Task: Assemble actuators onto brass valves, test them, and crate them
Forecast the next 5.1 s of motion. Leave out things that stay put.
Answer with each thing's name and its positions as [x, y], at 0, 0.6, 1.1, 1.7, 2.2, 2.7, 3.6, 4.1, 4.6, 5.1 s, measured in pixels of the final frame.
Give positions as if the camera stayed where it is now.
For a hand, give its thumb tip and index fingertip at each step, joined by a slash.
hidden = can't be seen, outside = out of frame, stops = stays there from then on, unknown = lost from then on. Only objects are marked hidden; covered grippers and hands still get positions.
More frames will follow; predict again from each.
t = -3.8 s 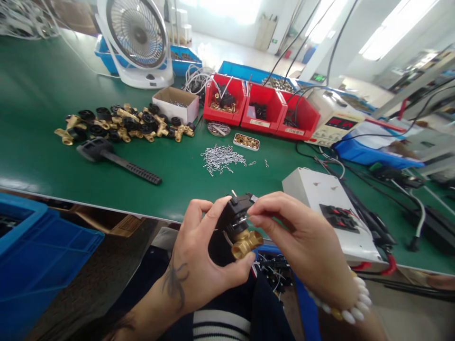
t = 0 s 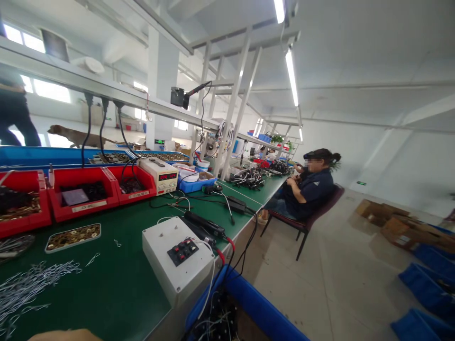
blue-handled pliers: hidden hidden [92, 289] [97, 297] [73, 324] [66, 333] outside [71, 324] [87, 300] [101, 279]

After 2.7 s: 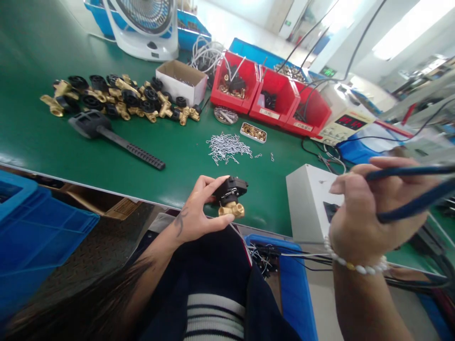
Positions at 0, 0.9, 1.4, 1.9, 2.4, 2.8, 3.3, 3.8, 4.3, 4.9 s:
black actuator with brass valve: [230, 195] [233, 197] [233, 196] [229, 196] [232, 198] [233, 198] [233, 200] [237, 200] stops
blue-handled pliers: [269, 196] [263, 199] [279, 196] [297, 192] [318, 187] [411, 184] [261, 204] [313, 194] [309, 205] [362, 197]
left hand: [232, 217]/[231, 178] [235, 222]/[233, 178] [236, 227]/[235, 176] [237, 224]/[233, 177] [233, 220]/[233, 179] [233, 220]/[234, 180] [234, 221]/[235, 181] [237, 222]/[239, 182] [238, 222]/[238, 182] [241, 222]/[240, 182]

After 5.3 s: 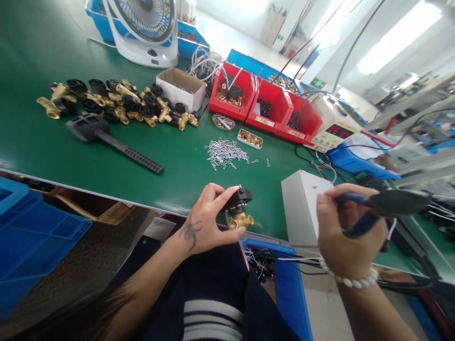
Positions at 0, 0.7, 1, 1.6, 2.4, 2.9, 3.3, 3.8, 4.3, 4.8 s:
blue-handled pliers: [373, 207] [318, 211] [334, 203] [297, 206] [264, 222] [258, 225] [268, 214] [345, 204] [264, 215] [339, 207]
left hand: [241, 227]/[241, 188] [240, 225]/[240, 187] [241, 227]/[240, 189] [241, 227]/[240, 189] [241, 226]/[233, 205] [241, 226]/[234, 211] [241, 226]/[232, 210] stops
right hand: [305, 198]/[303, 195] [294, 202]/[287, 200] [294, 201]/[289, 196] [291, 204]/[284, 200] [252, 228]/[244, 198] [254, 222]/[245, 207] [285, 210]/[278, 206] [295, 202]/[292, 198] [286, 212]/[276, 208] [297, 204]/[293, 197]

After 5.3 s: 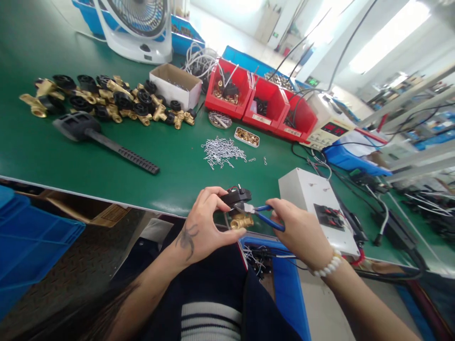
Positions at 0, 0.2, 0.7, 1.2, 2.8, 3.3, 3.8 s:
black actuator with brass valve: [237, 205] [238, 205] [237, 205] [239, 205] [240, 205] [245, 208] [254, 212]
blue-handled pliers: [261, 213] [324, 213] [263, 212] [339, 212] [291, 205] hidden hidden
right hand: [287, 211]/[275, 207] [294, 205]/[289, 201] [283, 210]/[273, 206] [302, 202]/[297, 196] [277, 204]/[273, 199] unknown

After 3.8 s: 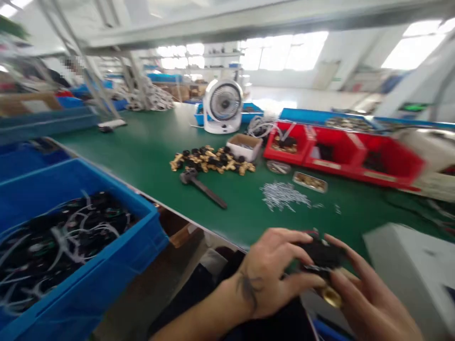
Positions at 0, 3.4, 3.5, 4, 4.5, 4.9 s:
black actuator with brass valve: [321, 263] [317, 273] [318, 275] [319, 279] [312, 271] [313, 270]
left hand: [338, 295]/[318, 270] [286, 238]/[313, 248] [287, 241]/[316, 250] [285, 242]/[312, 244] [278, 236]/[305, 241] [283, 237]/[308, 242]

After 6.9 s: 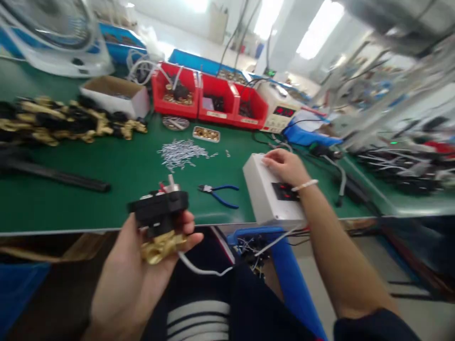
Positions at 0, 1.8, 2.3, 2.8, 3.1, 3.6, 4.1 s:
black actuator with brass valve: [161, 218] [121, 240] [119, 248] [117, 247] [156, 218] [169, 217] [182, 214]
left hand: [143, 212]/[172, 204] [113, 209]/[169, 223] [103, 218]/[176, 212] [113, 222]/[174, 208] [140, 202]/[172, 196] [178, 219]/[160, 194] [148, 199]/[172, 190]

